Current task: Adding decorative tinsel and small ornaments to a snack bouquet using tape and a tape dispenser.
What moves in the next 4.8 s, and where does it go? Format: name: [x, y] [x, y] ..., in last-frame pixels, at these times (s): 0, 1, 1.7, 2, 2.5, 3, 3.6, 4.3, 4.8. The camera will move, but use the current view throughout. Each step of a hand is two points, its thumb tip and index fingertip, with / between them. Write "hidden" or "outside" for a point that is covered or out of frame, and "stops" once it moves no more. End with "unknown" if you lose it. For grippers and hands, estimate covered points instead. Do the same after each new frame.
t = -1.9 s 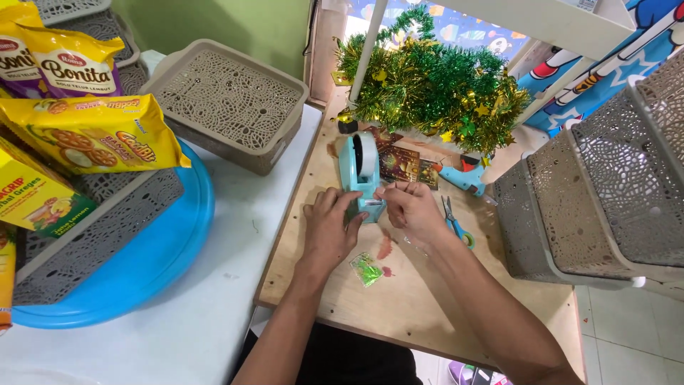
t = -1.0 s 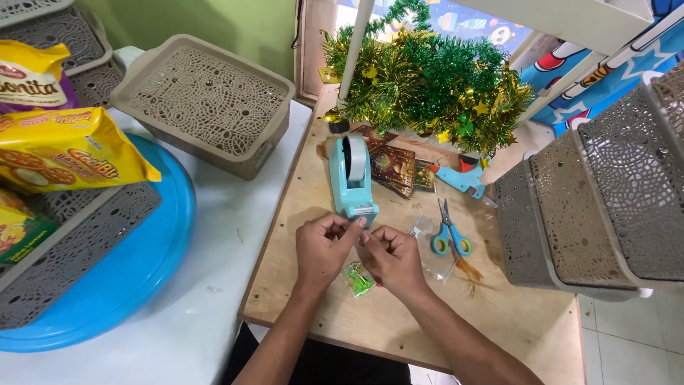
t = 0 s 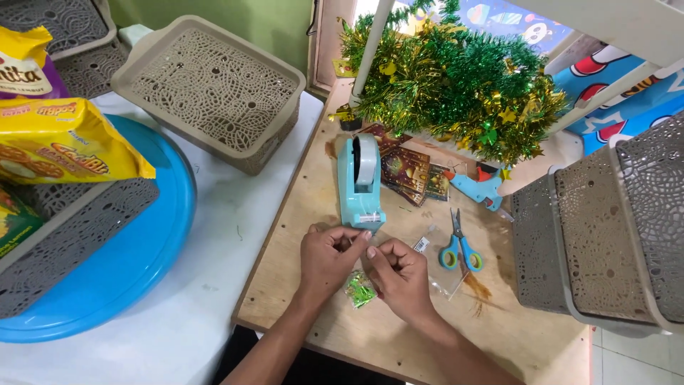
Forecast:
strip of clear tape: [369, 244] [357, 286] [352, 279] [356, 282] stops
left hand: [369, 236]/[369, 239] [353, 281]/[353, 284] [340, 280]/[340, 276] [345, 292]/[343, 281] [342, 293]/[342, 291] [348, 294]/[343, 292] [350, 290]/[331, 285] [347, 289]/[335, 282] [348, 295]/[334, 281]
right hand: [371, 249]/[371, 265] [359, 293]/[363, 296] [366, 282]/[356, 256] [365, 278]/[362, 261] [367, 280]/[373, 274] [366, 282]/[373, 273] [364, 286]/[373, 275] stops

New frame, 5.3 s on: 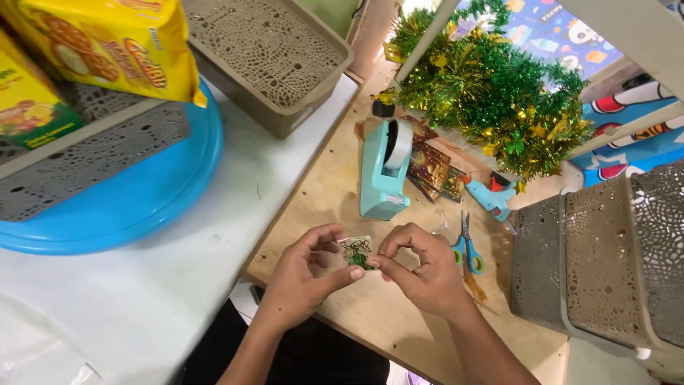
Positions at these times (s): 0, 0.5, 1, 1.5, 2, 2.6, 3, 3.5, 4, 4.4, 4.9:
small shiny green foil ornament: [357, 255] [270, 248] [45, 171] outside outside hidden hidden hidden hidden hidden hidden
strip of clear tape: [356, 247] [266, 241] [33, 171] outside outside hidden hidden hidden hidden hidden hidden
left hand: [361, 272]/[348, 232] [264, 255]/[255, 254] outside outside outside unknown
right hand: [369, 259]/[388, 262] [293, 268]/[305, 208] [95, 162]/[93, 132] outside outside unknown

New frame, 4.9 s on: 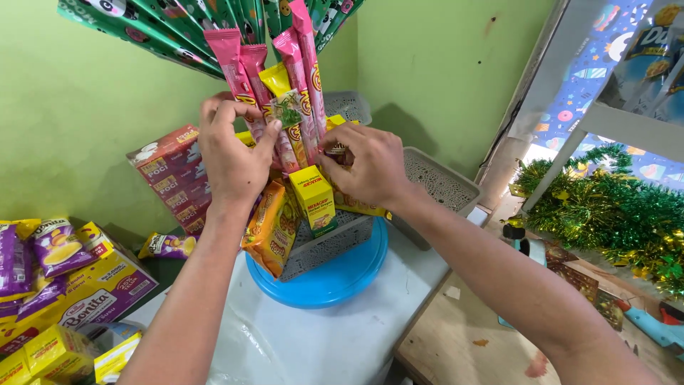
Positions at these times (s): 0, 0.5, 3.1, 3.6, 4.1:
left hand: [270, 127]/[254, 120] [271, 113]/[242, 94] [424, 333]/[408, 330] [418, 335]/[406, 332] [418, 337]/[407, 329]
right hand: [322, 156]/[323, 147] [295, 161]/[278, 122] unknown

